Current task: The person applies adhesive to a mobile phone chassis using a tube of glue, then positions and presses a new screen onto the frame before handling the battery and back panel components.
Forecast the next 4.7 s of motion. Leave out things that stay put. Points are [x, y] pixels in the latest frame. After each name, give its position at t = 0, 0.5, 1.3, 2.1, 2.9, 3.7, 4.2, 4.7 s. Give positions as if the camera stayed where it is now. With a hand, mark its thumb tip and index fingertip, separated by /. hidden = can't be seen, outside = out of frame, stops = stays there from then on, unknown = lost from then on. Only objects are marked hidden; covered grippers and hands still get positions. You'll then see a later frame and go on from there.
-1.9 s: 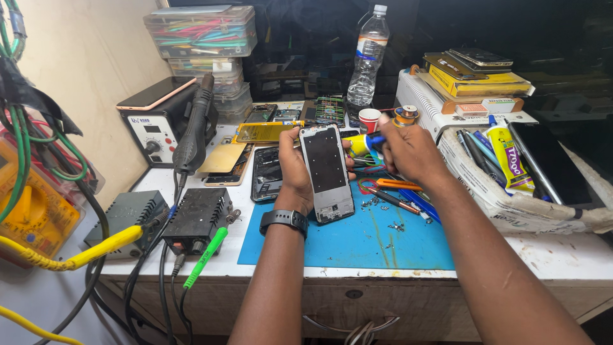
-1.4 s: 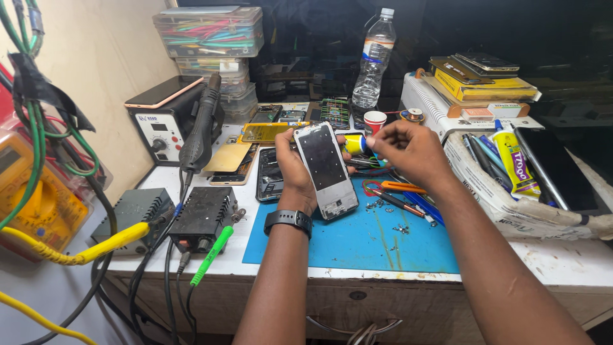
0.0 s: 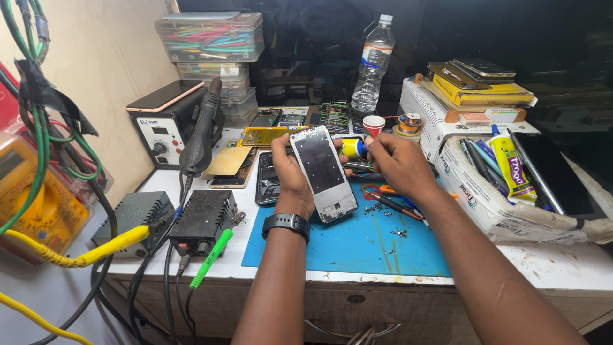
phone chassis with battery: [324, 173] [324, 175] [304, 166] [302, 138] [281, 142] [295, 178] [308, 211] [313, 215]
left hand: [288, 135]/[332, 133] [289, 135]/[333, 133] [256, 149]/[293, 127] [250, 122]/[289, 99] [225, 123]/[264, 103] [225, 169]/[281, 142] [233, 197]/[290, 170] [241, 196]/[299, 176]
right hand: [370, 138]/[375, 163] [370, 139]/[374, 162] [382, 155]/[377, 150] [334, 288]/[331, 216] [377, 248]/[365, 192] [381, 214]/[372, 180] [373, 170]/[362, 164] [292, 144]/[284, 122]

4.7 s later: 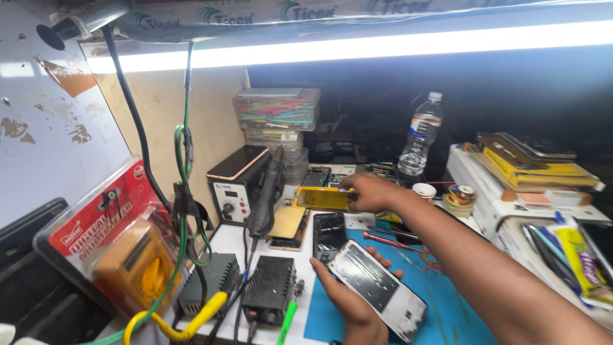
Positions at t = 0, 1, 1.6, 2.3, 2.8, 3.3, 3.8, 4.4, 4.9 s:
phone chassis with battery: [377, 288] [383, 285] [398, 230] [394, 235] [393, 236] [395, 239] stops
replacement screen with yellow backing: [325, 198] [342, 174] [404, 177] [398, 191] [399, 193] [402, 195] [401, 195] [405, 196] [409, 200]
left hand: [312, 264]/[364, 248] [323, 254]/[370, 255] [394, 182]/[409, 186] [401, 198]/[404, 197] [395, 197]/[398, 194] [398, 200]/[402, 202] [397, 199]/[401, 202] [400, 198]/[402, 202] [404, 200]/[408, 201]
right hand: [349, 209]/[341, 187] [362, 202]/[355, 164] [408, 218]/[407, 186] [409, 222]/[413, 205] [412, 218]/[405, 206] [412, 217]/[407, 208] [412, 218]/[406, 208] [409, 223]/[413, 215] [435, 204]/[439, 200]

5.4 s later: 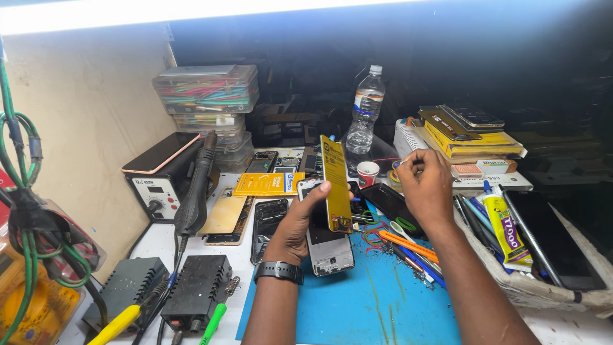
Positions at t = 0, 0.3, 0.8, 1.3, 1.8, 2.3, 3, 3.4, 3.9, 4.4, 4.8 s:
phone chassis with battery: [326, 233] [322, 231] [319, 231] [330, 244] [334, 226] [307, 214] stops
replacement screen with yellow backing: [336, 184] [323, 180] [314, 179] [343, 191] [381, 160] [370, 167] [375, 163] [392, 166] [385, 158] [326, 201] [321, 205]
left hand: [327, 184]/[343, 185] [311, 180]/[333, 179] [299, 179]/[325, 170] [327, 191]/[352, 185] [306, 176]/[351, 184] [255, 178]/[296, 179] [249, 181]/[296, 179] [241, 192]/[295, 178] [243, 189]/[301, 173] [267, 182]/[303, 171] [269, 178]/[307, 170]
right hand: [403, 162]/[411, 162] [412, 170]/[417, 177] [412, 163]/[412, 158] [364, 174]/[350, 183] [400, 157]/[381, 156] [386, 175]/[377, 157] [384, 169]/[387, 151] [422, 154]/[381, 150] [392, 164]/[390, 152] [335, 206]/[332, 178] [333, 212]/[330, 183]

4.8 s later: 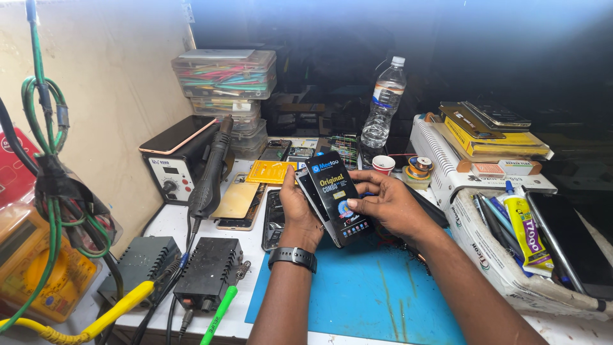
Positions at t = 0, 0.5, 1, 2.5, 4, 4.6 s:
phone chassis with battery: [317, 206] [316, 207] [317, 209] [328, 209] stops
right hand: [350, 204]/[347, 175] [348, 205]/[345, 176] [347, 205]/[345, 177] [347, 207]/[344, 179] [340, 215]/[342, 182] [341, 214]/[344, 183]

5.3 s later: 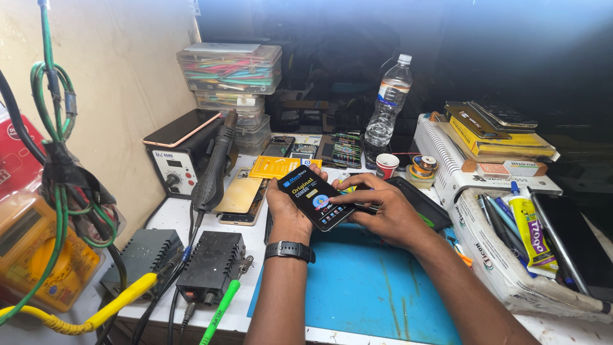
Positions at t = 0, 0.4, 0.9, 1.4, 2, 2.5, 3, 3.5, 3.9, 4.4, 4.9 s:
phone chassis with battery: [316, 199] [323, 205] [340, 199] [417, 144] [386, 174] [379, 189] [373, 196] stops
replacement screen with yellow backing: [316, 197] [323, 203] [338, 194] hidden hidden hidden hidden hidden hidden hidden hidden
left hand: [273, 182]/[309, 166] [292, 179]/[321, 171] [277, 173]/[332, 170] [256, 166]/[318, 154] [398, 323]/[348, 252] [363, 156]/[364, 149] [344, 161]/[353, 158] [350, 165]/[350, 155] [348, 164]/[348, 154] [345, 163]/[346, 159] [344, 158]/[347, 153]
right hand: [347, 222]/[330, 201] [350, 217]/[332, 201] [345, 214]/[334, 193] [413, 150]/[415, 146] [393, 164]/[385, 161] [381, 173]/[372, 168] [371, 184]/[364, 182] [368, 188]/[361, 184] stops

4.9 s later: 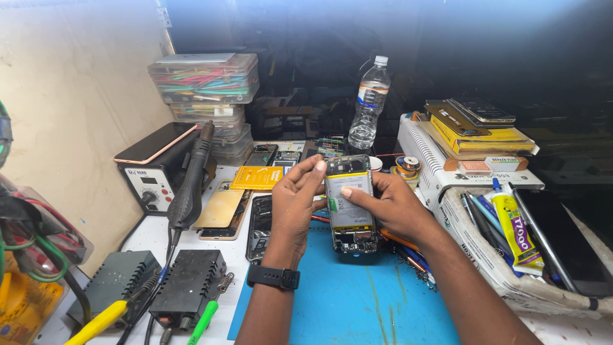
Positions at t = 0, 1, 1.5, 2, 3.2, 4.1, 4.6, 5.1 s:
phone chassis with battery: [351, 205] [365, 168] [332, 196] [330, 195] [331, 195] [334, 183] [310, 192] [295, 193]
left hand: [321, 165]/[325, 159] [328, 176]/[333, 176] [315, 173]/[310, 167] [316, 172]/[312, 166] [316, 170]/[309, 163] [289, 159]/[325, 155] [268, 163]/[325, 163] [244, 168]/[300, 165]
right hand: [348, 194]/[342, 192] [386, 157]/[375, 163] [344, 209]/[339, 198] [343, 210]/[340, 198] [344, 209]/[339, 198] [346, 194]/[337, 190] [328, 198]/[322, 204] [329, 207]/[324, 214]

